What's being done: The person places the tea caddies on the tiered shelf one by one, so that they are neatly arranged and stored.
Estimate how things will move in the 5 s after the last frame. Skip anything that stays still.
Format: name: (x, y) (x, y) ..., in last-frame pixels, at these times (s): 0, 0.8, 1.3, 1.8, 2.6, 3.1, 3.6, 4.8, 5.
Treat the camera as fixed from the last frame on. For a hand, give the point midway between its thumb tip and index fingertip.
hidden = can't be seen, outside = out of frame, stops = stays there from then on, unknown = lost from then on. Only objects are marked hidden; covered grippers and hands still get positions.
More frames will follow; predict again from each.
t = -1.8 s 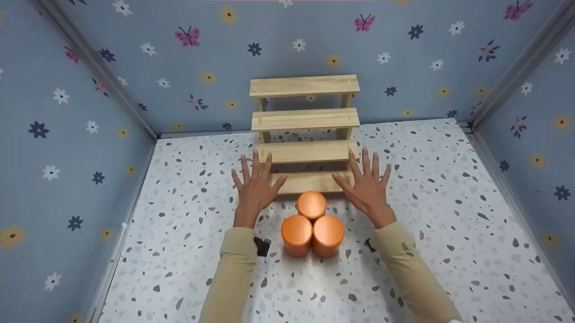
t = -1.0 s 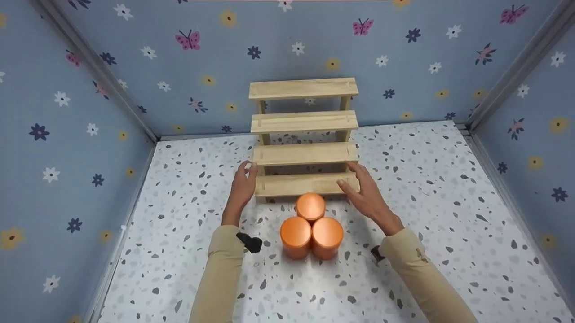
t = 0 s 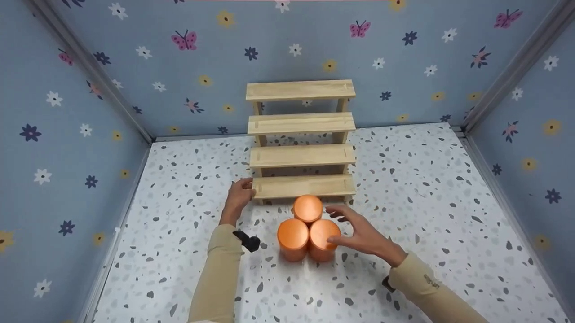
orange cylindrical tea caddy: (324, 240) (324, 240) (328, 240) (331, 235) (342, 206) (342, 190) (339, 183) (337, 175) (336, 173)
right hand: (320, 219) (317, 231) (321, 229) (325, 224) (336, 194) (337, 177) (334, 169) (333, 160) (333, 159)

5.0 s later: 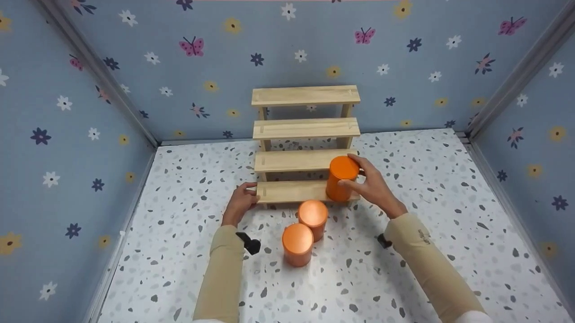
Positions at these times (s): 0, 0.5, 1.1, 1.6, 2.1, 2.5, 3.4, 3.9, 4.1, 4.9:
right hand: (338, 164) (338, 163) (341, 164) (348, 164) (345, 170) (335, 180) (318, 194) (311, 202) (309, 204) (306, 208)

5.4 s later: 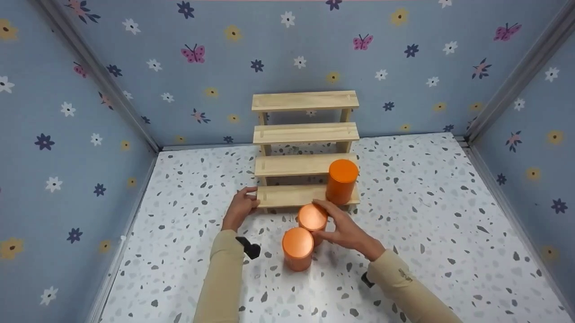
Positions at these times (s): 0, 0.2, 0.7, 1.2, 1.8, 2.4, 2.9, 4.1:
orange cylindrical tea caddy: (313, 223) (313, 224) (314, 220) (312, 215) (305, 207) (306, 197) (306, 193) (303, 187)
right hand: (305, 212) (306, 212) (307, 209) (305, 204) (299, 194) (300, 186) (299, 179) (296, 173)

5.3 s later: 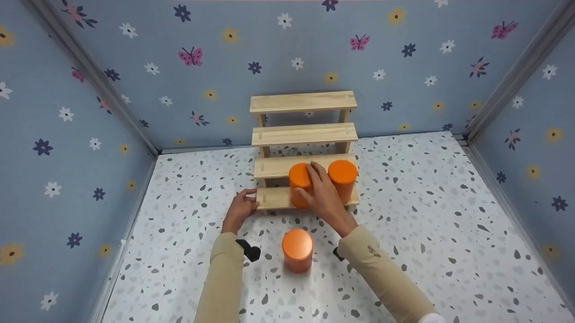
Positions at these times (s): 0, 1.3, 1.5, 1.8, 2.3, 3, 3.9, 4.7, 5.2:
orange cylindrical tea caddy: (297, 250) (297, 250) (297, 250) (297, 250) (297, 250) (298, 251) (294, 249) (285, 228) (279, 219)
right hand: (295, 172) (297, 195) (297, 200) (294, 210) (286, 230) (286, 242) (283, 238) (274, 219) (266, 208)

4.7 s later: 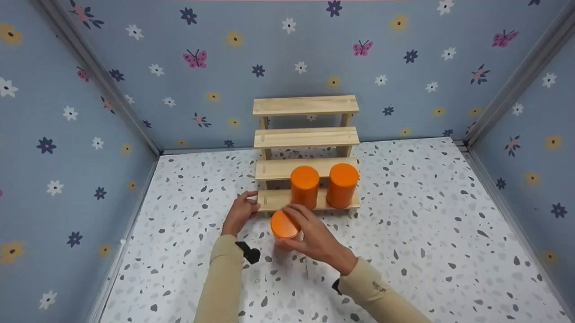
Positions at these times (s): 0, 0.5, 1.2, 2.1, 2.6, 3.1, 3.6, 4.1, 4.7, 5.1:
orange cylindrical tea caddy: (287, 231) (280, 221) (277, 217) (274, 207) (274, 204) (274, 200) (274, 197) (273, 195) stops
right hand: (275, 221) (268, 210) (266, 205) (262, 196) (261, 192) (261, 188) (260, 184) (260, 182) stops

